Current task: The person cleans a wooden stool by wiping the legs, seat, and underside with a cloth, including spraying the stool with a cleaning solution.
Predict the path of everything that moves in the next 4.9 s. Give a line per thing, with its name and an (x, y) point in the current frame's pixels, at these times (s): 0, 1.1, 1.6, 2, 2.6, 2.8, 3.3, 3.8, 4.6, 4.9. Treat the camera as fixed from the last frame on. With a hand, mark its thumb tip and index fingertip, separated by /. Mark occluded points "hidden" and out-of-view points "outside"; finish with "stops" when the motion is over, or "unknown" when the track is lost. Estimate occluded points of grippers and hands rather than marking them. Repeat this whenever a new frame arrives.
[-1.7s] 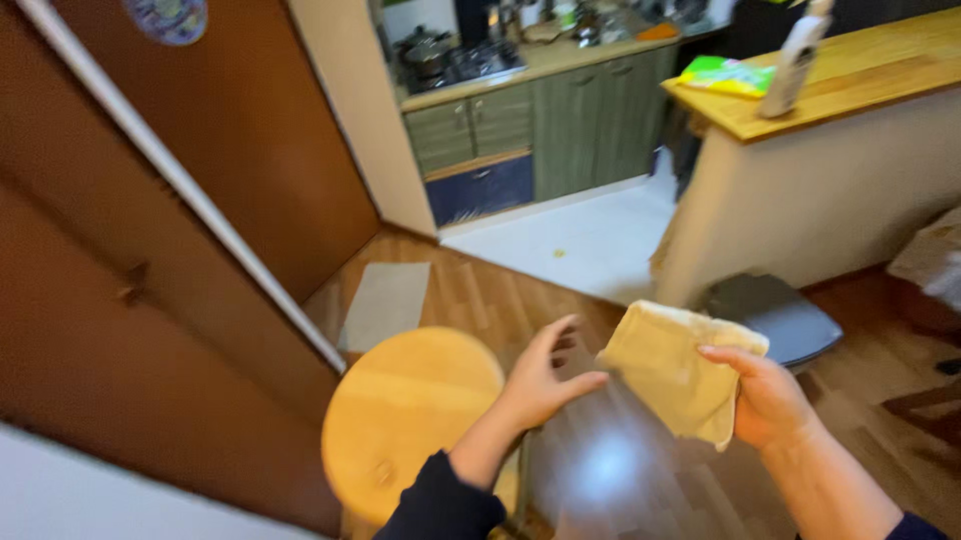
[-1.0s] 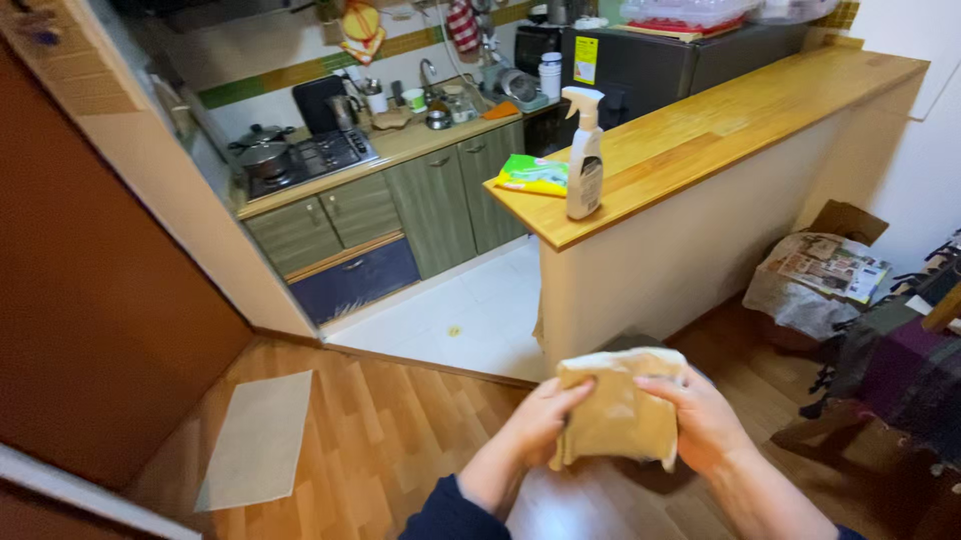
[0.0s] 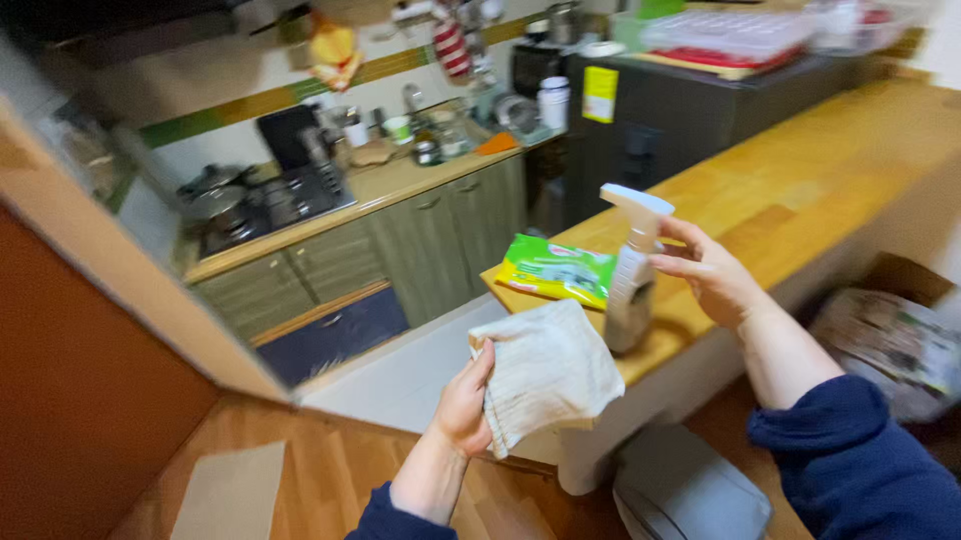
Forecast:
folded white cleaning cloth: (547, 372) outside outside outside outside outside outside outside outside outside
white spray bottle: (631, 282) outside outside outside outside outside outside outside outside outside
left hand: (489, 343)/(528, 333) outside unknown
right hand: (660, 259)/(657, 222) outside outside outside outside outside outside outside outside outside

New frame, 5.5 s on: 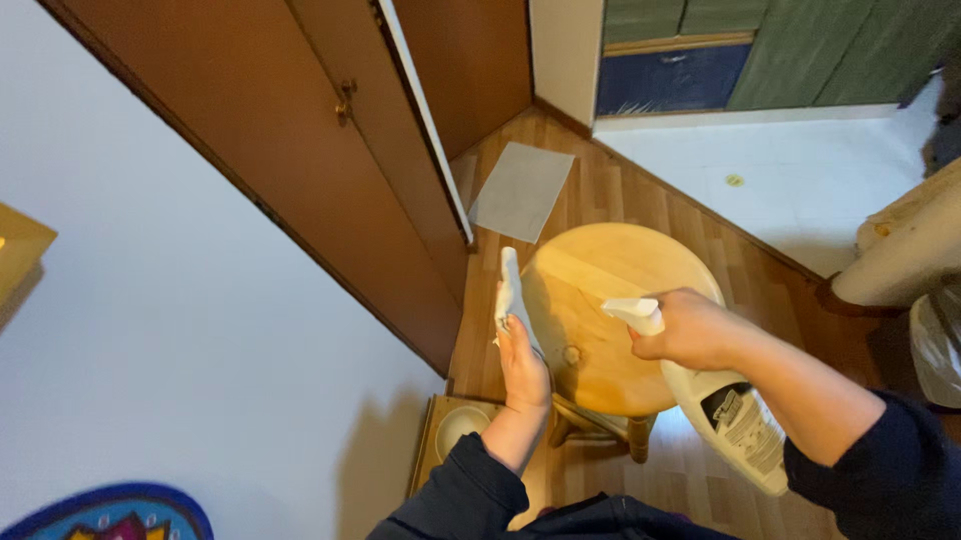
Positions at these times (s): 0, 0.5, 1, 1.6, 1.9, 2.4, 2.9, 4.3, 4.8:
folded white cleaning cloth: (510, 300) (519, 314) (528, 352) (772, 297) outside outside outside outside outside
white spray bottle: (715, 402) (767, 439) (772, 528) outside outside outside outside outside outside
left hand: (513, 317)/(510, 291) (514, 334)/(522, 305) (522, 377)/(528, 340) (719, 288)/(751, 265) (915, 236)/outside outside outside outside outside
right hand: (635, 346)/(638, 332) (712, 350)/(723, 336) (689, 460)/(696, 444) outside outside outside outside outside outside

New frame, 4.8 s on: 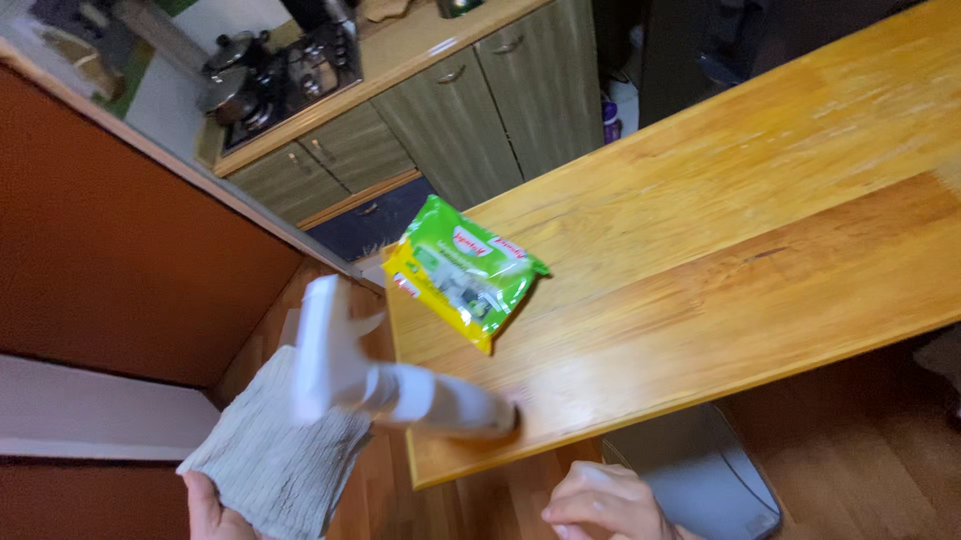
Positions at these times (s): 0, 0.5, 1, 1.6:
folded white cleaning cloth: (279, 447) outside outside outside
left hand: (180, 468)/(230, 414) outside outside outside
right hand: (551, 519)/(554, 514) outside outside outside

